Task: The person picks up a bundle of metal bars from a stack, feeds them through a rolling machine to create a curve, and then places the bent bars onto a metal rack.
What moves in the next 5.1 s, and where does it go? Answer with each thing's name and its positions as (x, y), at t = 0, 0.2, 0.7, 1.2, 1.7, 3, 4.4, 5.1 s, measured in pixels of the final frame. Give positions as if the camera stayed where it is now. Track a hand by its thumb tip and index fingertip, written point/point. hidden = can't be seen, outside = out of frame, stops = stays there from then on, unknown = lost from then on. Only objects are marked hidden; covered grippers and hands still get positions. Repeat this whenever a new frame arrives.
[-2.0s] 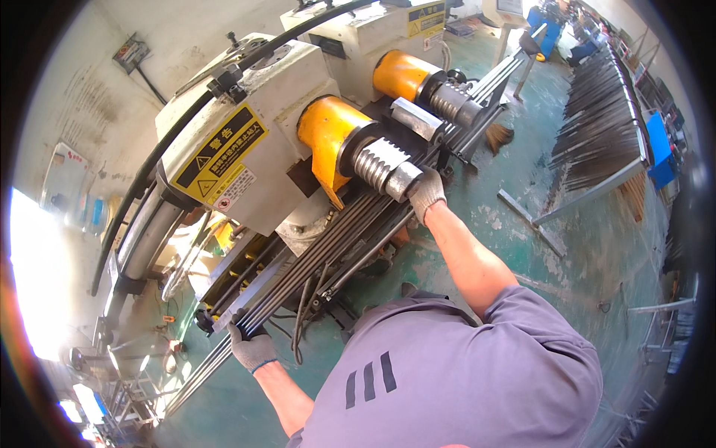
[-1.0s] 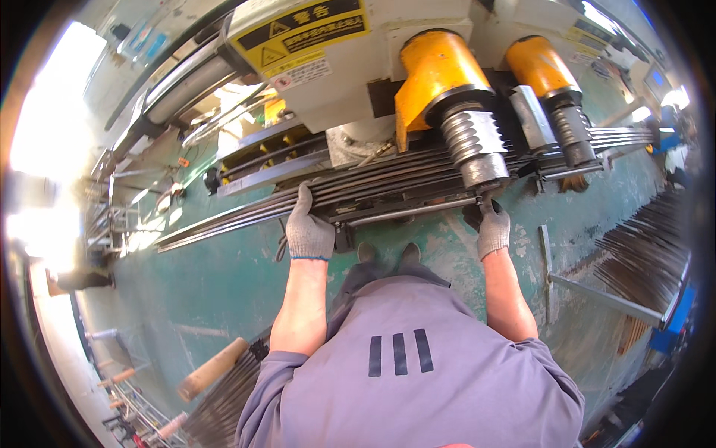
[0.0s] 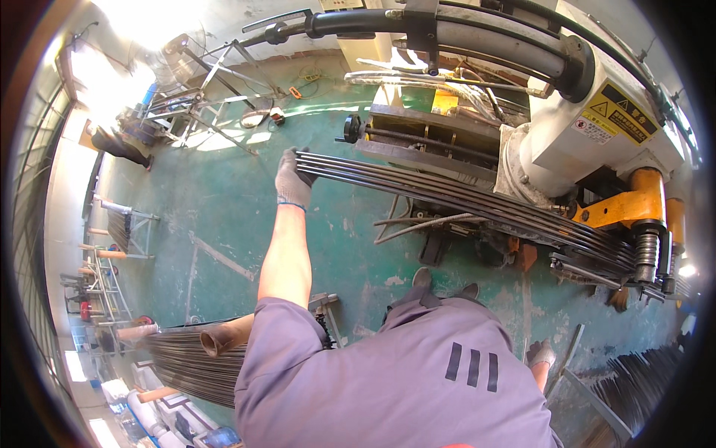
bundle of metal bars: (537, 221) (539, 224) (542, 224) (586, 264) (586, 264) (586, 264) (634, 258) (633, 255)
left hand: (287, 152)/(295, 147) (299, 160)/(311, 151) (298, 163)/(304, 156) (320, 195)/(336, 184) (468, 216)/(477, 214) (485, 195)/(498, 171) unknown
right hand: (545, 338)/(542, 334) (545, 333)/(541, 330) (543, 314)/(538, 318) (544, 316)/(541, 320) (566, 300)/(563, 304) (648, 277)/(643, 268) (652, 255)/(653, 249) (650, 252)/(651, 247)

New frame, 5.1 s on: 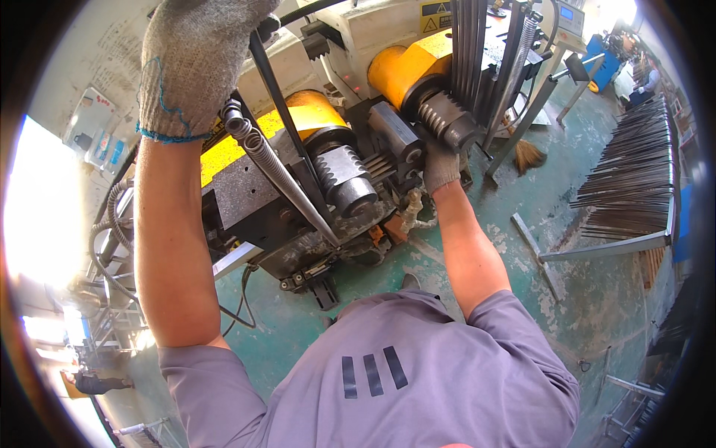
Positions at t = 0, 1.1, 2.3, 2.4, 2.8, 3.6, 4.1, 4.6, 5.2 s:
bundle of metal bars: (383, 168) (392, 178) (404, 182) (434, 195) (598, 289) (660, 210) (625, 218) hidden hidden
left hand: outside (227, 43)/(220, 25) (169, 85)/(163, 59) (140, 143)/(145, 106) (420, 336)/(405, 302) (577, 285)/(572, 277) (458, 407)/(452, 404) outside outside
right hand: (419, 131)/(421, 124) (417, 152)/(410, 139) (412, 156)/(412, 146) (432, 164)/(430, 158) (590, 256)/(589, 256) (663, 199)/(660, 203) (555, 297)/(556, 291) (424, 352)/(419, 341) outside/(306, 447)

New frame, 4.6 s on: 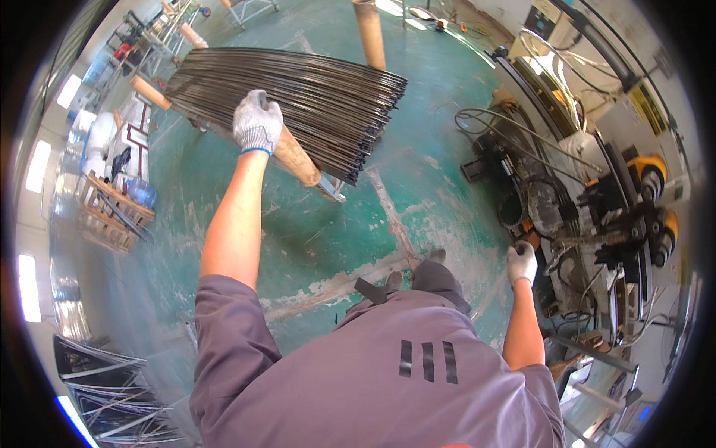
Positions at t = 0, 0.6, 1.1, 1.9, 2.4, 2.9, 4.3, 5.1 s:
bundle of metal bars: hidden hidden (280, 97) (273, 94) (274, 100) (322, 121) (585, 150) (608, 176)
left hand: (272, 100)/(263, 94) (265, 106)/(255, 95) (265, 108)/(254, 94) (269, 110)/(261, 98) (277, 112)/(269, 99) (320, 131)/(325, 133) (521, 35)/(526, 37) (568, 88)/(570, 93)
right hand: (511, 249)/(519, 245) (347, 141)/(359, 117) (346, 131)/(354, 127) (344, 132)/(352, 124) (342, 135)/(353, 132) (483, 195)/(490, 191) (616, 257)/(613, 254) (617, 238)/(617, 239)

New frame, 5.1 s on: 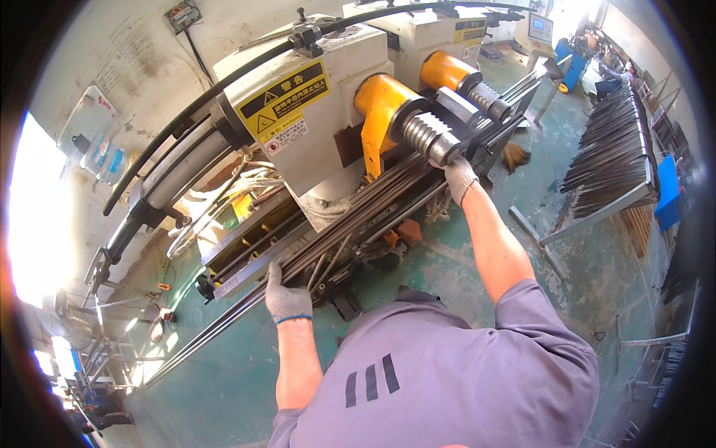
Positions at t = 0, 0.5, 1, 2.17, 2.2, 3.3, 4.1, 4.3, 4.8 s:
bundle of metal bars: (386, 190) (400, 190) (397, 197) (390, 201) (390, 203) (421, 171) (354, 222) (345, 232) (341, 230)
left hand: (274, 262)/(279, 257) (255, 272)/(264, 263) (305, 239)/(312, 230) (282, 249)/(292, 238) (273, 256)/(283, 244) (257, 269)/(262, 257) (179, 351)/(184, 340) (168, 349)/(175, 339) (169, 336)/(178, 323)
right hand: (446, 160)/(442, 156) (445, 163)/(436, 157) (446, 164)/(440, 161) (453, 158)/(445, 164) (454, 159)/(446, 166) (477, 125)/(477, 114) (490, 239)/(496, 238) (484, 270)/(493, 267) (461, 267)/(466, 263)

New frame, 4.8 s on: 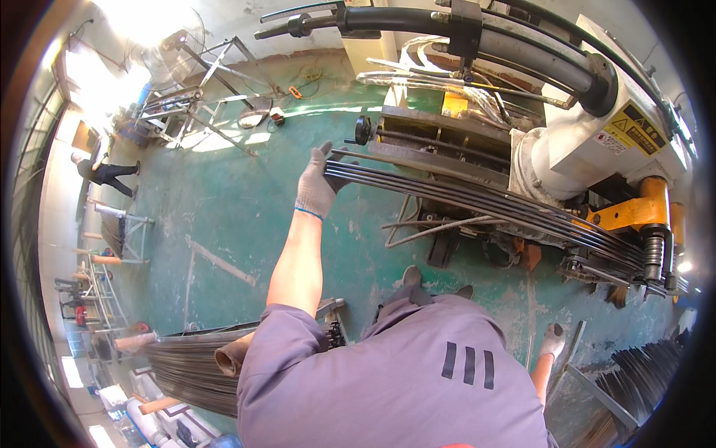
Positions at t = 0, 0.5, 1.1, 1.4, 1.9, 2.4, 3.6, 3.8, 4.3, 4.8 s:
bundle of metal bars: (537, 218) (525, 219) (566, 233) (569, 235) (536, 259) (536, 259) (606, 228) (604, 225) (609, 224) (604, 221)
left hand: (317, 150)/(335, 145) (310, 146)/(331, 146) (326, 148)/(341, 155) (297, 150)/(318, 150) (484, 247)/(484, 244) (521, 238)/(517, 235) (581, 195)/(566, 179) (636, 163)/(615, 144) unknown
right hand: (552, 326)/(554, 326) (536, 335)/(536, 336) (526, 339)/(528, 339) (533, 330)/(534, 331) (553, 322)/(553, 323) (553, 340)/(550, 343) (632, 295)/(631, 288) (640, 285)/(638, 279) (655, 261)/(649, 250) (651, 242)/(650, 237)

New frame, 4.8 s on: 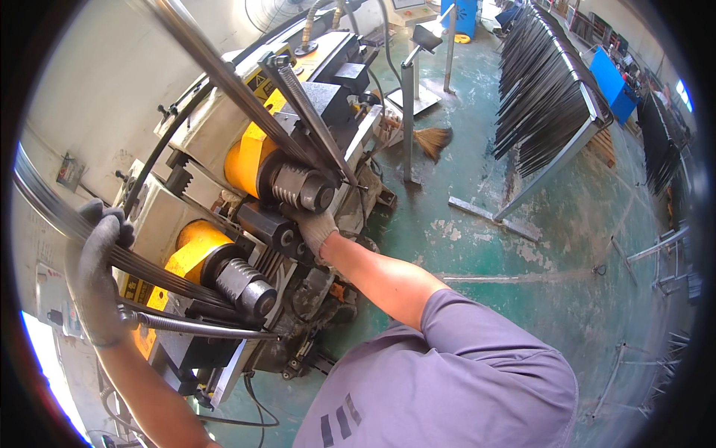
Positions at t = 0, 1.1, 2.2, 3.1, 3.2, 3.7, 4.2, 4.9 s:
bundle of metal bars: (274, 260) (272, 256) (283, 262) (272, 268) (271, 275) (367, 268) (578, 199) (575, 117)
left hand: (103, 221)/(100, 206) (92, 213)/(86, 192) (108, 270)/(101, 240) (110, 270)/(104, 243) (104, 289)/(100, 273) (166, 399)/(166, 387) (477, 310)/(478, 297) (523, 251)/(517, 248)
right hand: (284, 211)/(286, 199) (283, 212)/(285, 199) (299, 232)/(285, 222) (296, 234)/(286, 224) (290, 237)/(283, 223) (391, 230)/(393, 224) (600, 154)/(600, 148) (584, 75)/(584, 79)

